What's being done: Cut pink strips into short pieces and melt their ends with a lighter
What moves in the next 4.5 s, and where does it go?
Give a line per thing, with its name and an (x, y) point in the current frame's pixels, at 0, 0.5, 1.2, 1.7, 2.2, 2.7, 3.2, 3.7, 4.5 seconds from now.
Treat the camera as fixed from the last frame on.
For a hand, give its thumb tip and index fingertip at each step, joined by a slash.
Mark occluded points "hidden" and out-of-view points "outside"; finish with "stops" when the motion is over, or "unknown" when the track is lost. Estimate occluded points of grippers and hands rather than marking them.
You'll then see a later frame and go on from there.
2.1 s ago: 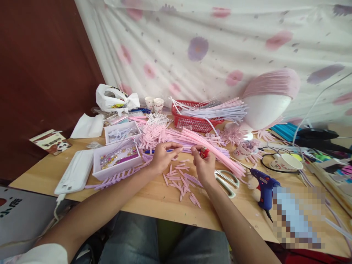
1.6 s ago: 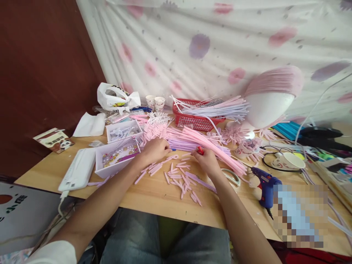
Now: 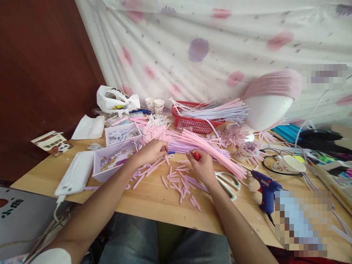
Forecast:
red lighter: (196, 155) (193, 157) (200, 156) (202, 148) (203, 151) (198, 153) (198, 155) (198, 155) (205, 152)
short pink strip piece: (167, 159) (166, 160) (183, 153) (185, 147) (185, 146) (185, 145) (186, 146) stops
left hand: (166, 152)/(168, 154) (161, 160)/(166, 165) (187, 155)/(182, 148) (184, 148)/(181, 148) (185, 148)/(182, 146) (182, 145)/(179, 144) (183, 148)/(180, 146) stops
right hand: (187, 154)/(196, 162) (186, 156)/(194, 164) (184, 155)/(182, 155) (194, 142)/(190, 149) (189, 146)/(188, 151) (199, 145)/(193, 154) (197, 149)/(194, 158) (196, 150)/(194, 158) (196, 145)/(196, 154)

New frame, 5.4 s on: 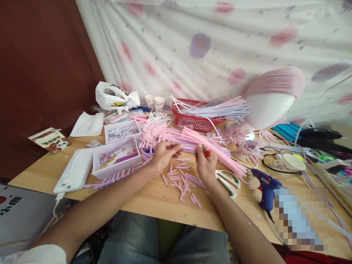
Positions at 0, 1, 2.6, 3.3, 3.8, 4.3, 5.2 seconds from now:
left hand: (185, 145)/(182, 148) (186, 146)/(182, 150) (189, 152)/(185, 147) (184, 145)/(180, 144) stops
right hand: (200, 143)/(199, 157) (195, 145)/(195, 153) (191, 146)/(190, 150) unknown

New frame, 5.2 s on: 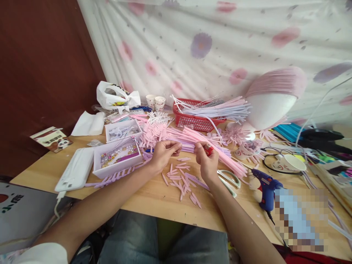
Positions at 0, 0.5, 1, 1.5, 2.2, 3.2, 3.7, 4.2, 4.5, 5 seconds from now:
red lighter: (208, 150) (200, 150) (200, 150) (196, 152) (201, 150) (197, 154) (195, 154) (207, 151) stops
short pink strip piece: (188, 145) (184, 155) (183, 155) hidden hidden hidden hidden hidden hidden hidden
short pink strip piece: hidden hidden (166, 160) (166, 152) (186, 149) (186, 144) (187, 144) (188, 146) stops
left hand: (185, 144)/(181, 148) (170, 140)/(167, 148) (167, 155)/(161, 157) (167, 150)/(165, 154) (189, 150)/(184, 155) (184, 145)/(182, 143) (185, 145)/(182, 144) (185, 146)/(182, 145) stops
right hand: (196, 145)/(194, 151) (186, 153)/(190, 156) (186, 153)/(188, 156) (187, 155)/(186, 156) (187, 148)/(187, 153) (196, 145)/(194, 157) (195, 149)/(194, 157) (194, 145)/(192, 146) (199, 143)/(196, 153) (198, 144)/(196, 155)

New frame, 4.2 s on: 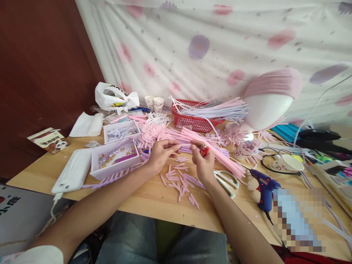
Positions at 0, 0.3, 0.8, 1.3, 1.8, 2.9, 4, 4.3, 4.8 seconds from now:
red lighter: (205, 151) (206, 151) (206, 152) (203, 152) (202, 152) (199, 153) (196, 155) (194, 156) (198, 153)
left hand: (183, 146)/(180, 145) (183, 146)/(181, 147) (185, 148)/(181, 147) (185, 148)/(182, 147) (185, 148)/(182, 148) (187, 150)/(184, 153) (181, 145)/(179, 144) stops
right hand: (192, 145)/(190, 146) (197, 143)/(194, 153) (196, 144)/(194, 155) (193, 147)/(192, 155) (193, 146)/(193, 155) (186, 148)/(185, 149) (197, 145)/(192, 156) (193, 149)/(191, 157) (200, 143)/(193, 154)

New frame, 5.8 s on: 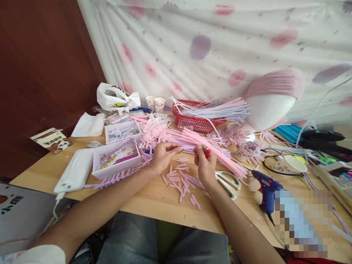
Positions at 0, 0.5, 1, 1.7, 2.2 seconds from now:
short pink strip piece: (189, 148) (188, 148) (182, 158) stops
left hand: (185, 149)/(183, 148) (184, 147)/(183, 148) (180, 151)/(178, 159) (158, 152)/(157, 153) (160, 148)/(160, 152)
right hand: (197, 145)/(197, 156) (198, 145)/(199, 157) (203, 143)/(205, 156) (200, 143)/(200, 152) (196, 145)/(196, 151)

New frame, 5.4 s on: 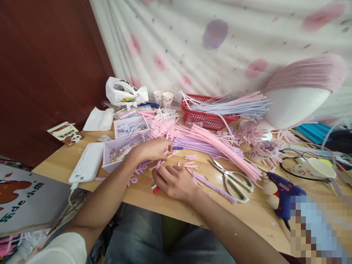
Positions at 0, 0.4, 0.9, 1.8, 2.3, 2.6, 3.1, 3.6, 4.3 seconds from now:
red lighter: (155, 189) (183, 165) (205, 150) (211, 149) (217, 145) (218, 144) (217, 146) (213, 147) (217, 146)
short pink strip piece: (172, 154) (169, 148) (185, 141) (195, 147) (203, 144) (199, 141) (197, 144) (192, 145) (194, 142)
left hand: (165, 157)/(170, 154) (168, 153)/(172, 150) (185, 139)/(183, 147) (192, 150)/(195, 152) (208, 161)/(211, 154) (196, 140)/(198, 136) (196, 146)/(194, 147) (196, 143)/(193, 149) (189, 140)/(190, 145)
right hand: (160, 176)/(155, 174) (177, 157)/(172, 156) (189, 149)/(195, 154) (198, 143)/(198, 149) (203, 142)/(205, 146) (204, 140)/(205, 147) (204, 142)/(201, 140) (198, 143)/(199, 148) (203, 141)/(203, 148)

